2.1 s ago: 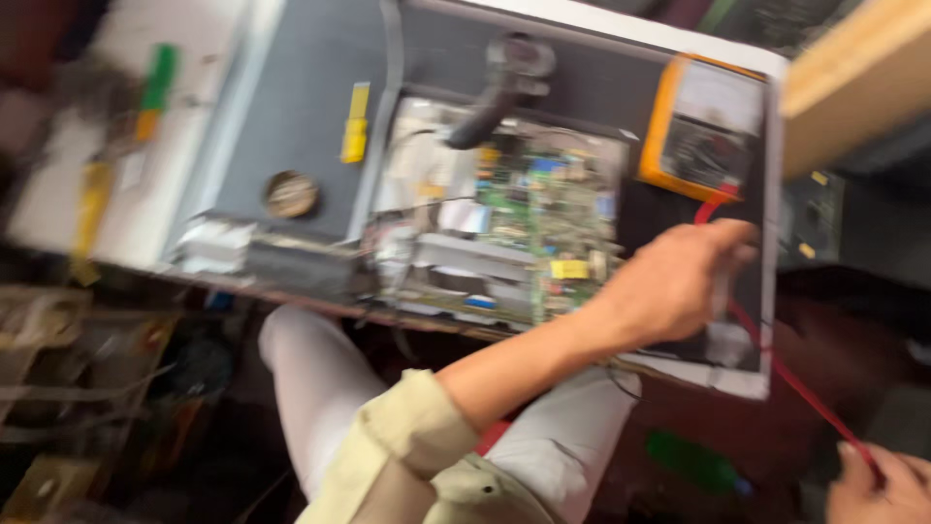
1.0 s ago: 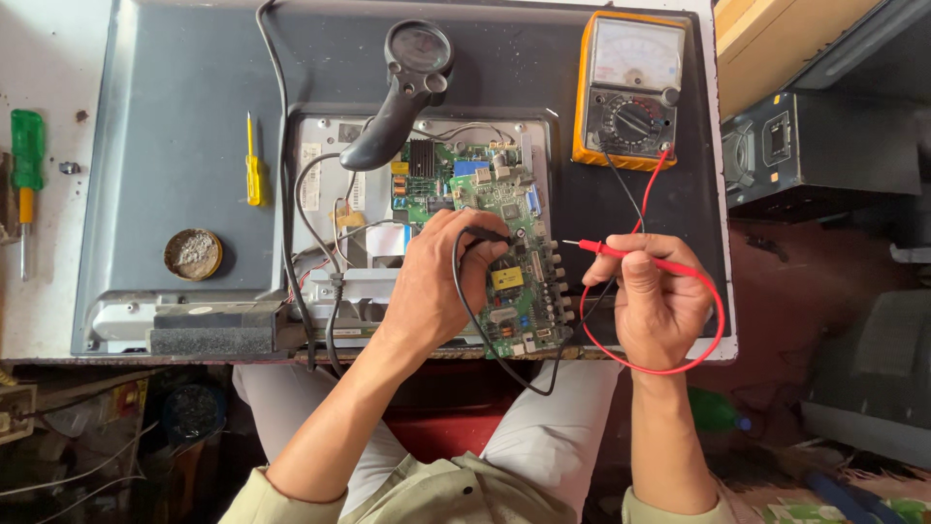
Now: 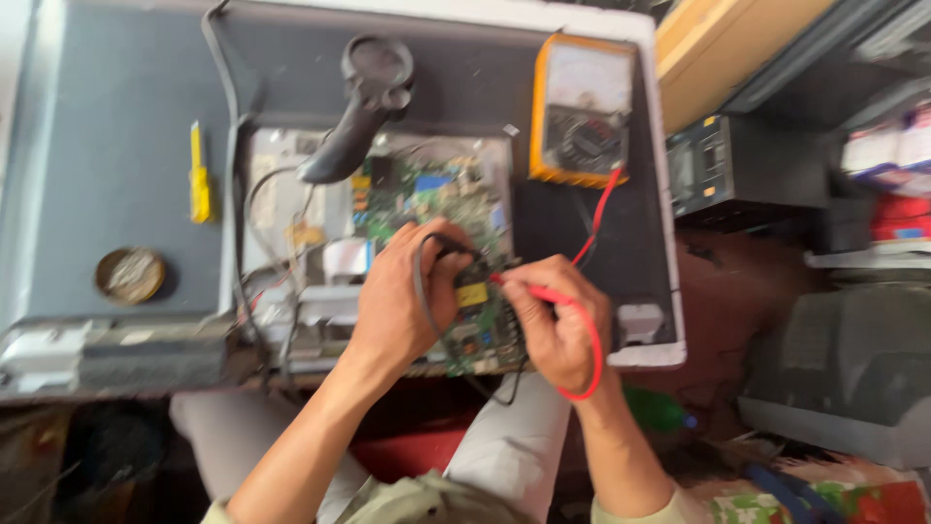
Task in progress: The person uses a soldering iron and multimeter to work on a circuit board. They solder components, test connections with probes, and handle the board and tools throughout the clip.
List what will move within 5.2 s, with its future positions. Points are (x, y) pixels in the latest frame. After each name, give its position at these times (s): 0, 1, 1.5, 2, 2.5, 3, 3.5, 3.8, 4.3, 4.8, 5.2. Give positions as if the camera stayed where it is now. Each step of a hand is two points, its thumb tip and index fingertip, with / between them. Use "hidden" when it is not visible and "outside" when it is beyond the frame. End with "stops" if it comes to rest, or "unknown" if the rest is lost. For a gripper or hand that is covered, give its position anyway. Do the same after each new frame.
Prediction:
red multimeter probe: (529, 288) (512, 286) (508, 284) (507, 288) (513, 293) (502, 300) (494, 299) (496, 294) (498, 299) (482, 312) (474, 305)
black multimeter probe: (455, 246) (429, 236) (425, 236) (418, 239) (408, 263) (416, 266) (413, 263) (410, 260) stops
left hand: (458, 257)/(463, 251) (437, 249)/(439, 244) (432, 247)/(436, 241) (426, 251)/(430, 247) (417, 277)/(419, 272) (419, 278)/(423, 273) (417, 276)/(417, 277) (415, 271)/(419, 270) (411, 274)/(412, 276) stops
right hand: (512, 280)/(514, 278) (498, 276)/(498, 274) (496, 273)/(496, 271) (492, 276)/(490, 274) (505, 286)/(500, 282) (488, 288)/(488, 288) (480, 287)/(481, 285) (480, 282)/(479, 280) (487, 288)/(483, 288) (468, 298)/(470, 295) (459, 293)/(459, 287)

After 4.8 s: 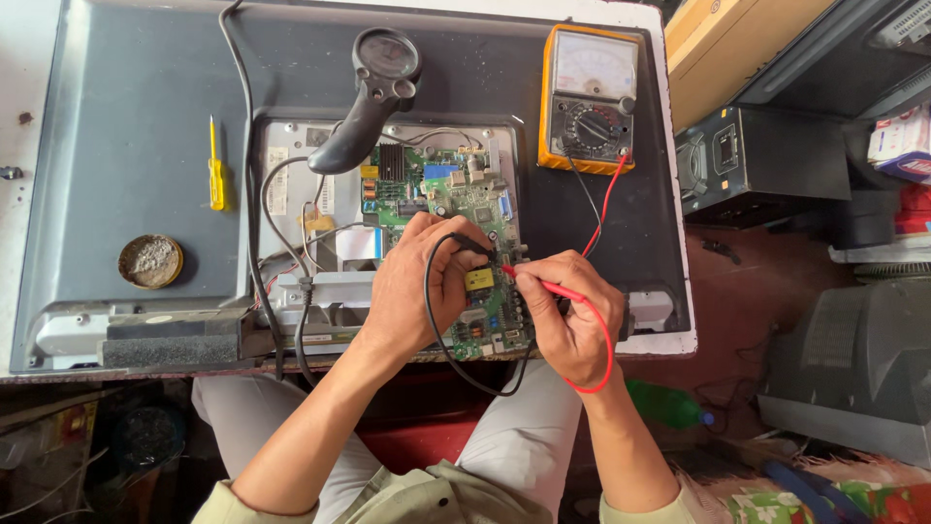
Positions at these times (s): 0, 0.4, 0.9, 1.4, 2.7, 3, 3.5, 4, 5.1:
red multimeter probe: (538, 282) (531, 277) (527, 277) (527, 278) (520, 215) (521, 208) (518, 213) stops
black multimeter probe: (468, 245) (466, 241) (467, 241) (468, 241) (436, 217) (440, 215) (435, 217) (436, 219) (442, 222)
left hand: (472, 254)/(479, 246) (467, 250)/(475, 246) (466, 248)/(474, 243) (467, 247)/(475, 243) (440, 229)/(448, 222) (443, 226)/(446, 222) (440, 229)/(443, 225) (440, 230)/(447, 226) (446, 232)/(456, 224)
right hand: (525, 270)/(527, 267) (517, 265)/(517, 260) (513, 267)/(512, 260) (511, 267)/(512, 259) (509, 209)/(504, 215) (503, 202)/(504, 211) (505, 206)/(504, 215) stops

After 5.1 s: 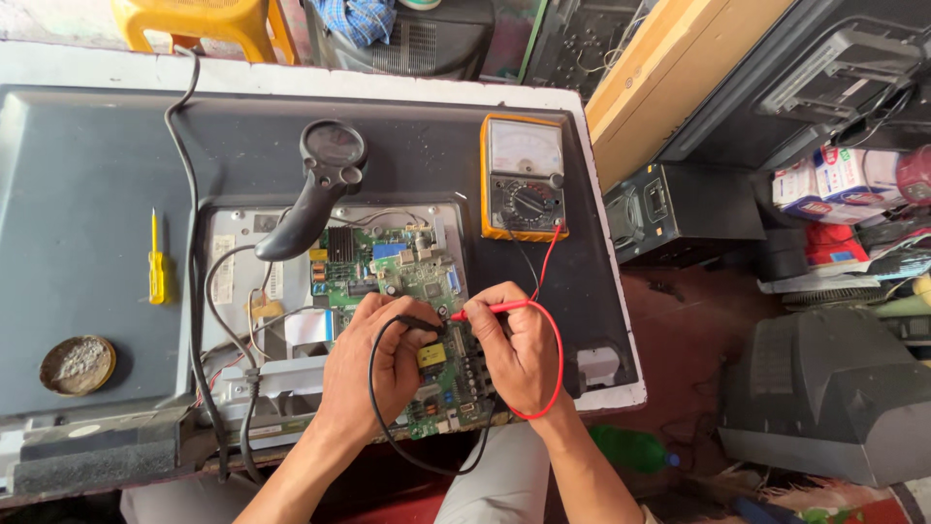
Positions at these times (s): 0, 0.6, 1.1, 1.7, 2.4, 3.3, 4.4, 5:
red multimeter probe: (486, 310) (484, 312) (483, 312) (480, 316) (480, 316) (481, 317) (477, 343) (474, 343)
black multimeter probe: (417, 323) (407, 325) (409, 323) (406, 327) (405, 329) (397, 326) stops
left hand: (422, 332)/(431, 324) (413, 334)/(419, 328) (414, 331)/(420, 328) (413, 335)/(418, 331) (408, 337)/(418, 330) (397, 330)/(410, 323) (398, 331)/(403, 328) (394, 330)/(401, 326)
right hand: (473, 304)/(471, 313) (467, 306)/(466, 314) (468, 305)/(468, 314) (468, 310)/(467, 317) (464, 310)/(462, 318) (465, 310)/(465, 317) (460, 334)/(463, 343) (458, 334)/(459, 343)

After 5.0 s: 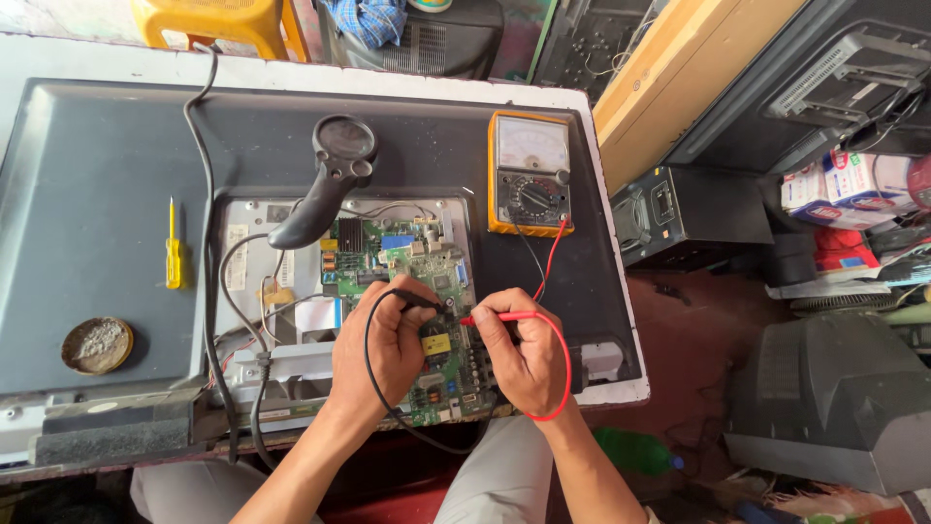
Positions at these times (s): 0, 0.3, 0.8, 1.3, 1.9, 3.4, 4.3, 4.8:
red multimeter probe: (495, 317) (487, 322) (492, 316) (488, 303) stops
right hand: (480, 309)/(481, 317) (472, 313)/(471, 322) (482, 309)/(479, 313) (478, 296)/(474, 302) stops

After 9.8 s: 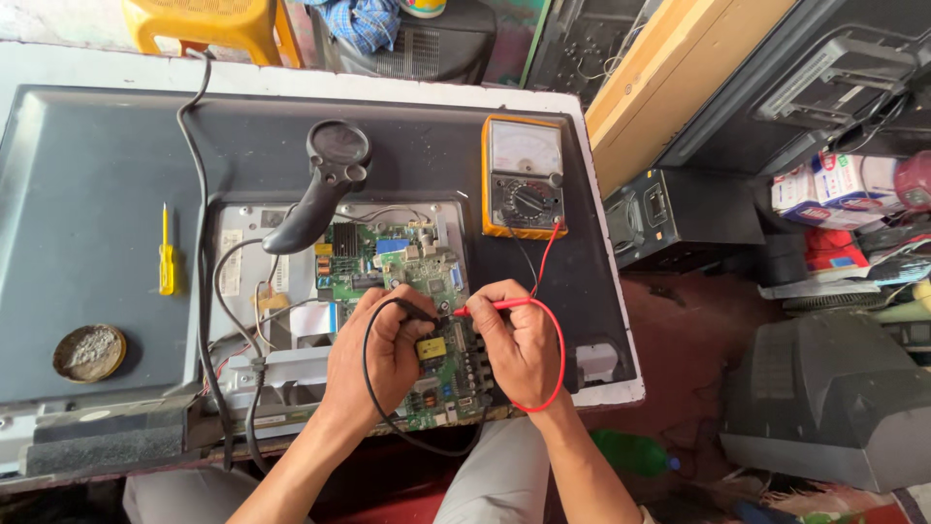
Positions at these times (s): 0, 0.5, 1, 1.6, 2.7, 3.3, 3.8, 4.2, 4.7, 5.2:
red multimeter probe: (489, 306) (488, 311) (489, 310) (497, 312) (483, 328) (486, 331) hidden hidden hidden hidden
left hand: (422, 321)/(425, 317) (422, 330)/(426, 326) (425, 327)/(426, 324) (415, 321)/(421, 315) (414, 317)/(419, 312) (419, 324)/(425, 316) (490, 367)/(510, 328) (546, 405)/(560, 361) outside outside
right hand: (475, 299)/(472, 307) (474, 303)/(472, 310) (474, 303)/(472, 310) (490, 303)/(485, 311) (469, 320)/(470, 327) (475, 328)/(474, 332) (458, 293)/(458, 293) (509, 302)/(510, 301) unknown

